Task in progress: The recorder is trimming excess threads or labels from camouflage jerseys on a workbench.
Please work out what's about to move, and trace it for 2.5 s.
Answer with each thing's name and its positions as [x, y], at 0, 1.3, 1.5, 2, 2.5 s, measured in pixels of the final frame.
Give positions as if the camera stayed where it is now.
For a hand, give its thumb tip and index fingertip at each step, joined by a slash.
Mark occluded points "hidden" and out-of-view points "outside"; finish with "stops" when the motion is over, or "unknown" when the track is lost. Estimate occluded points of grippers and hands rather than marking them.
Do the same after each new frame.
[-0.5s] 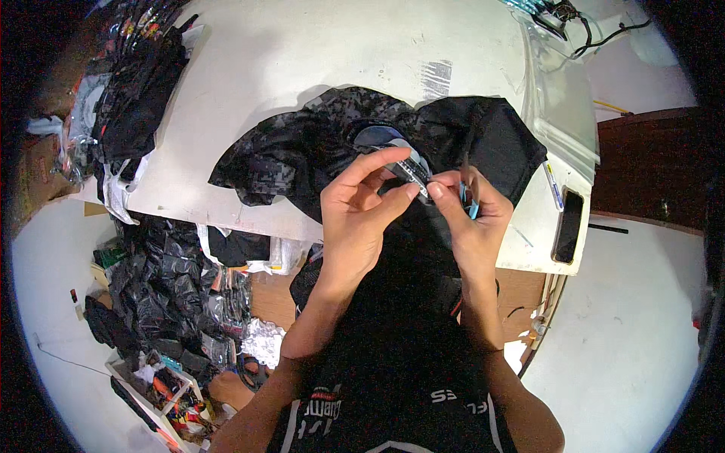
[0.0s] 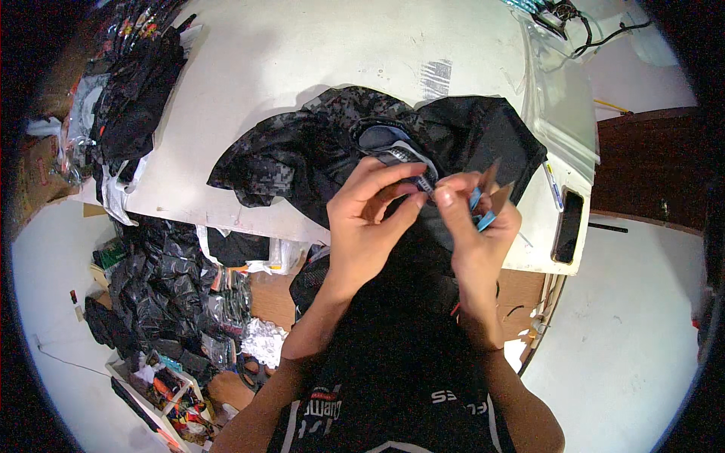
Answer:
left hand: [419, 199]/[418, 168] [414, 204]/[400, 164] [422, 209]/[410, 169] [423, 206]/[409, 165] [425, 204]/[414, 164]
right hand: [440, 190]/[444, 186] [431, 199]/[439, 184] [438, 199]/[444, 191] [453, 201]/[457, 196] [439, 203]/[446, 199]

